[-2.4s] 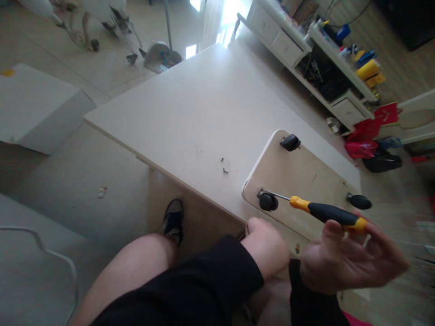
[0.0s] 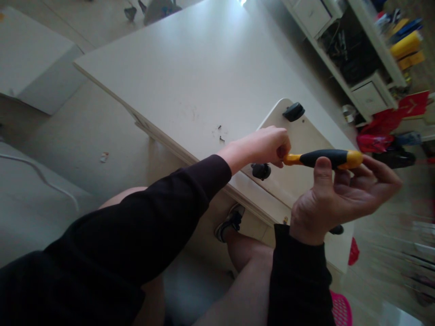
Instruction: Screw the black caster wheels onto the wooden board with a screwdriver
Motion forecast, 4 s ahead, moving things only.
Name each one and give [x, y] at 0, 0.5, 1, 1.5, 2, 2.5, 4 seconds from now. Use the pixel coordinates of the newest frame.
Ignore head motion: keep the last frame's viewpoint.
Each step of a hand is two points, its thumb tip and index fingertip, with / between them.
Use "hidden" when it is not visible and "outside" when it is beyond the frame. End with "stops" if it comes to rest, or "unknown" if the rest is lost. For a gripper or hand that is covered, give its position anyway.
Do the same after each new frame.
yellow and black screwdriver: [313, 159] [314, 158] [311, 163] [310, 160] [314, 161] [314, 161] [341, 166]
left hand: [277, 164]/[283, 162] [278, 163]/[283, 161] [277, 166]/[282, 163] [275, 165]/[280, 163] [276, 161]/[283, 161] [275, 163]/[280, 161] [253, 153]/[260, 155]
right hand: [319, 163]/[358, 161] [320, 166]/[361, 162] [316, 162]/[352, 161] [318, 162]/[353, 160] [326, 165]/[358, 158] [316, 161]/[353, 158] [340, 176]/[389, 176]

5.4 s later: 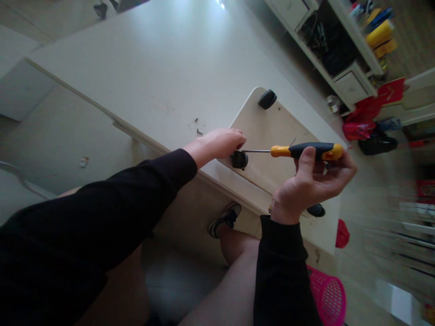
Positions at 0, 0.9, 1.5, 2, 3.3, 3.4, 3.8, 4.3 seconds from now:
right hand: [309, 149]/[333, 149] [297, 149]/[324, 149] stops

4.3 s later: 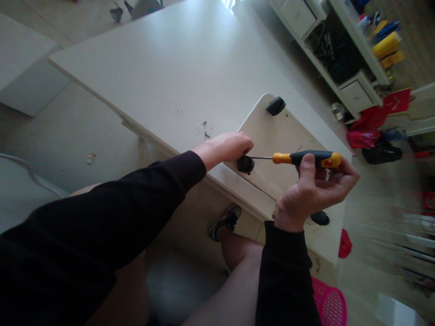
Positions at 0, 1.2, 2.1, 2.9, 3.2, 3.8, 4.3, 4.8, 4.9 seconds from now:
left hand: [239, 152]/[244, 157] [238, 153]/[246, 157] [238, 152]/[244, 157] [239, 151]/[245, 156] [239, 152]/[245, 157] [239, 152]/[244, 157] [217, 119]/[219, 118] [211, 119]/[213, 115] [233, 143]/[234, 136]
right hand: [307, 156]/[332, 159] [307, 157]/[332, 159] [309, 156]/[332, 159] [307, 155]/[333, 158] [307, 156]/[333, 158] [308, 156]/[333, 160] [308, 155]/[329, 159] [309, 155]/[322, 157] [309, 155]/[322, 157]

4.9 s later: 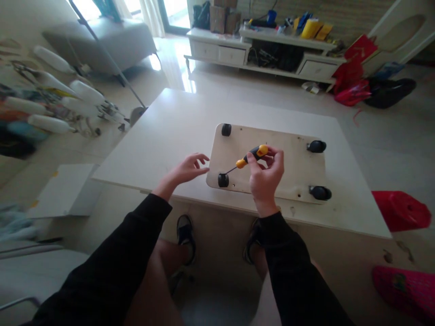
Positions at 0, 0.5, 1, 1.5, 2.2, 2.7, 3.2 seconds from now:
yellow and black screwdriver: [249, 158] [249, 157] [261, 155] [256, 157] [250, 159] stops
black caster wheel: [223, 180] [222, 178] [177, 154] [170, 158] stops
left hand: [208, 169]/[208, 163] [221, 187]/[225, 174] [185, 157]/[176, 149] [179, 164]/[167, 151] [209, 168]/[209, 161] stops
right hand: [249, 153]/[261, 149] [249, 152]/[260, 148] [261, 151]/[274, 147] [254, 150]/[265, 147] [247, 154]/[260, 150] stops

